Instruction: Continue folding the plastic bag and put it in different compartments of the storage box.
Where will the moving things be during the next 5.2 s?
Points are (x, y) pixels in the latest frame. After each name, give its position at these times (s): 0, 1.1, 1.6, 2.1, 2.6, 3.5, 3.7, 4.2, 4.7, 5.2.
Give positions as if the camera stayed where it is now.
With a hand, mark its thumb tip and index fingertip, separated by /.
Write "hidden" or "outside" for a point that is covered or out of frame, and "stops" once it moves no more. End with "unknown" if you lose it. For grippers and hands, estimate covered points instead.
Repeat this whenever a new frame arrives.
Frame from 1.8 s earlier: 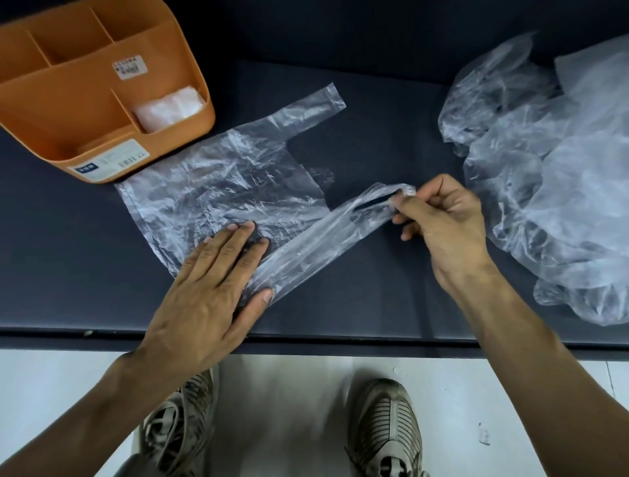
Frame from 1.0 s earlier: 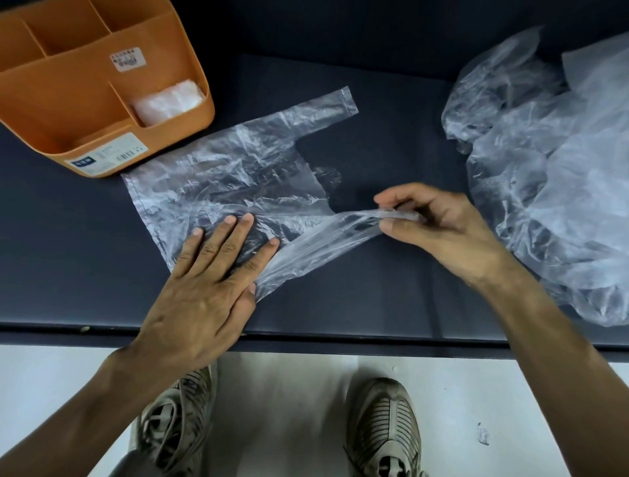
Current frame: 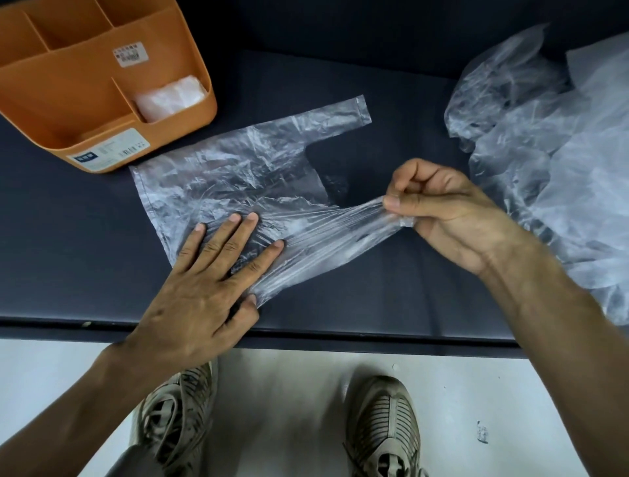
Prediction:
clear plastic bag: (251, 205) (262, 210) (263, 213) (263, 212) (266, 216) (265, 217) (266, 217) (269, 208) stops
left hand: (251, 292)/(274, 237) (254, 300)/(274, 239) (254, 301)/(274, 242) (254, 302)/(274, 241) (253, 310)/(272, 243) (254, 308)/(271, 242) (252, 308)/(271, 242) (244, 296)/(231, 253) (199, 314)/(201, 311) (225, 338)/(225, 311)
right hand: (388, 205)/(399, 191) (425, 218)/(411, 165) (411, 235)/(388, 215) (405, 247)/(403, 238) (433, 216)/(421, 232) (419, 242)/(426, 234) (437, 233)/(432, 230) (438, 230)/(441, 221) (435, 235)/(440, 218) (460, 208)/(453, 198)

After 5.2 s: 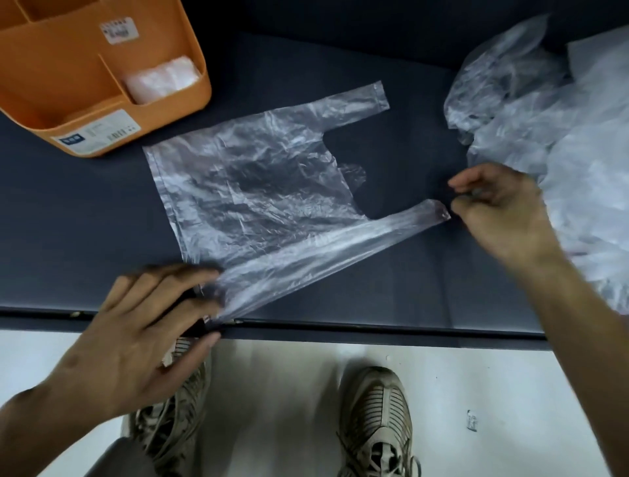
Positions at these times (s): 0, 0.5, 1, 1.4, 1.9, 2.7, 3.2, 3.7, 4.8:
clear plastic bag: (265, 202) (269, 225) (296, 231) (315, 234) (311, 225) stops
left hand: (220, 328)/(219, 301) (263, 341)/(266, 293) (232, 342)/(242, 298) (234, 328)/(240, 282) (236, 248)/(225, 268) (228, 237)/(193, 220) (273, 283)/(270, 220) (229, 251)/(241, 236) (282, 256)/(275, 204)
right hand: (458, 200)/(451, 190) (407, 210)/(399, 193) (339, 343)/(345, 314) (399, 305)/(388, 304) (406, 231)/(396, 243) (408, 226)/(426, 226) (338, 278)/(358, 228) (390, 271)/(384, 237) (350, 237)/(356, 203)

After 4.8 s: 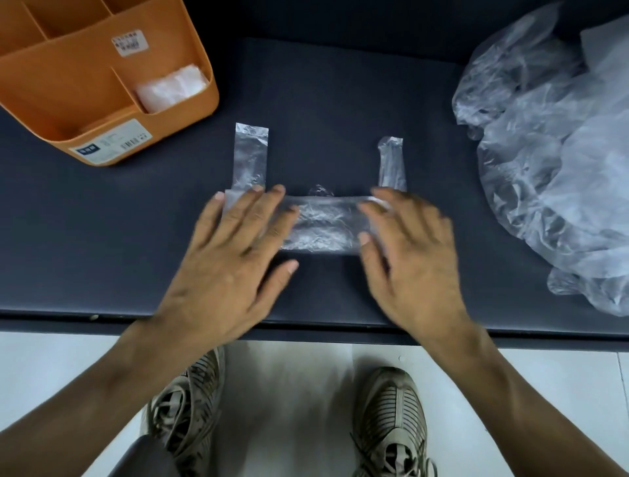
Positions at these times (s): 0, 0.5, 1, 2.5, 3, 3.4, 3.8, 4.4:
clear plastic bag: (319, 222) (320, 222) (317, 228) (321, 223) (343, 223) (338, 216) (333, 213) (342, 214)
left hand: (292, 257)/(283, 207) (269, 255)/(262, 199) (245, 232)/(252, 230) (253, 222)/(243, 212) (291, 284)/(311, 284) (318, 292)/(329, 269) (311, 267)/(310, 260) (312, 245)/(311, 226)
right hand: (359, 237)/(364, 203) (363, 251)/(377, 202) (393, 252)/(383, 225) (402, 214)/(413, 199) (438, 212)/(400, 183) (329, 311)/(339, 267) (353, 268)/(350, 277) (355, 243)/(358, 254)

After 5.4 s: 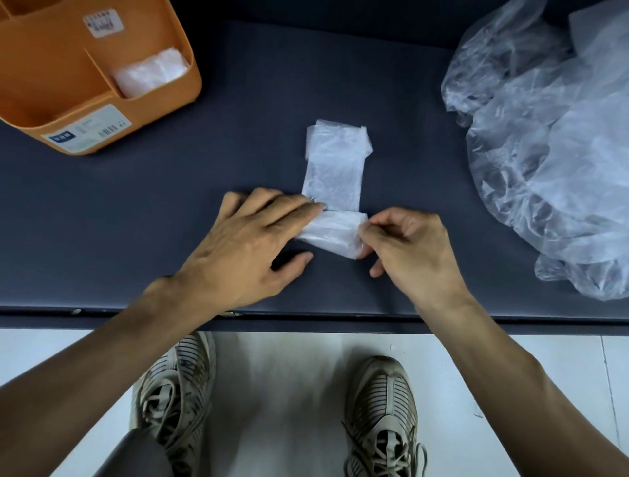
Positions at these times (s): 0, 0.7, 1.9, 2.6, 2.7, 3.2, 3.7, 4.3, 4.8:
clear plastic bag: (334, 195) (311, 197) (311, 209) (313, 216) (312, 222) (316, 228) (319, 205) (303, 132) (246, 140)
orange storage box: (79, 47) (79, 47) (79, 47) (79, 47) (79, 47) (79, 47) (79, 47) (144, 87) (165, 101)
left hand: (305, 246)/(311, 202) (286, 228)/(284, 237) (296, 255)/(314, 190) (301, 216)/(308, 186) (297, 216)/(306, 195) (301, 206)/(302, 205) (225, 175)/(211, 132) (206, 180)/(213, 160) (234, 191)/(235, 154)
right hand: (366, 226)/(359, 237) (348, 231)/(347, 204) (335, 238)/(325, 220) (323, 212)/(313, 204) (322, 210)/(318, 191) (324, 206)/(337, 217) (339, 201)/(349, 195) (331, 132)/(359, 129) (250, 115)/(262, 112)

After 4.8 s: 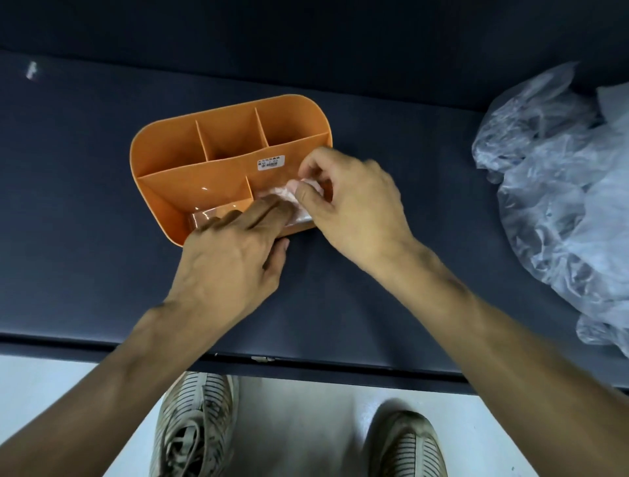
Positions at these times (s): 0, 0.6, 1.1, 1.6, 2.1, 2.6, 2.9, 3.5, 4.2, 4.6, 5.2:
clear plastic bag: (293, 197) (286, 190) (189, 125) stops
orange storage box: (233, 169) (228, 169) (110, 103) (138, 113) stops
crumpled clear plastic bag: hidden hidden hidden hidden (563, 223) (401, 267) (366, 223) (365, 260) (365, 262) (373, 285) (370, 283)
left hand: (275, 240)/(278, 205) (256, 243)/(264, 206) (187, 169)/(160, 119) (356, 257)/(347, 208) (357, 256)/(348, 207) (373, 294)/(384, 234) (333, 224)/(342, 225) (323, 227)/(337, 225) (312, 213)/(329, 212) (335, 241)/(339, 228) (306, 219)/(311, 229)
right hand: (299, 176)/(308, 172) (311, 241)/(300, 195) (334, 275)/(352, 234) (490, 246)/(516, 203) (519, 251)/(529, 220) (400, 249)/(393, 230) (399, 274)/(401, 228) (398, 290)/(405, 257) (431, 273)/(424, 282) (382, 258)/(403, 217) (429, 231)/(430, 237)

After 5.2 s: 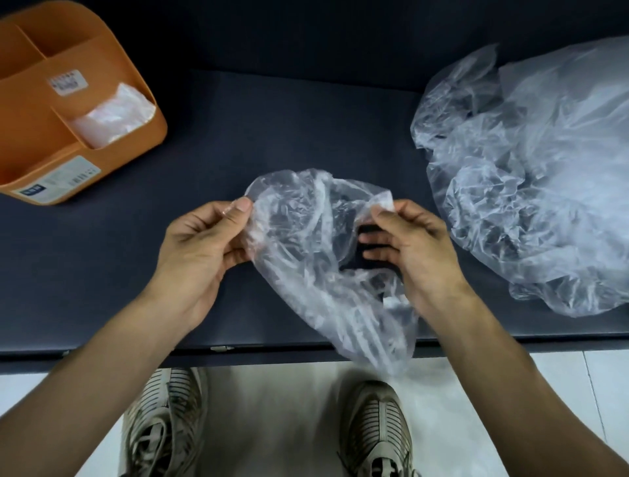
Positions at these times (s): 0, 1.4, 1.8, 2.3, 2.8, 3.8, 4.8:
crumpled clear plastic bag: (319, 264) (346, 253) (342, 259) (315, 214) (304, 213) (317, 262) (286, 278)
left hand: (250, 206)/(257, 216) (306, 311)/(299, 279) (298, 291)/(301, 304) (234, 247)/(253, 255) (212, 239)/(221, 236) (248, 170)/(248, 160) (226, 181)/(224, 172)
right hand: (373, 210)/(373, 216) (429, 209)/(420, 206) (416, 343)/(372, 324) (393, 289)/(390, 311) (371, 301)/(372, 305) (423, 202)/(425, 186) (411, 200)/(410, 203)

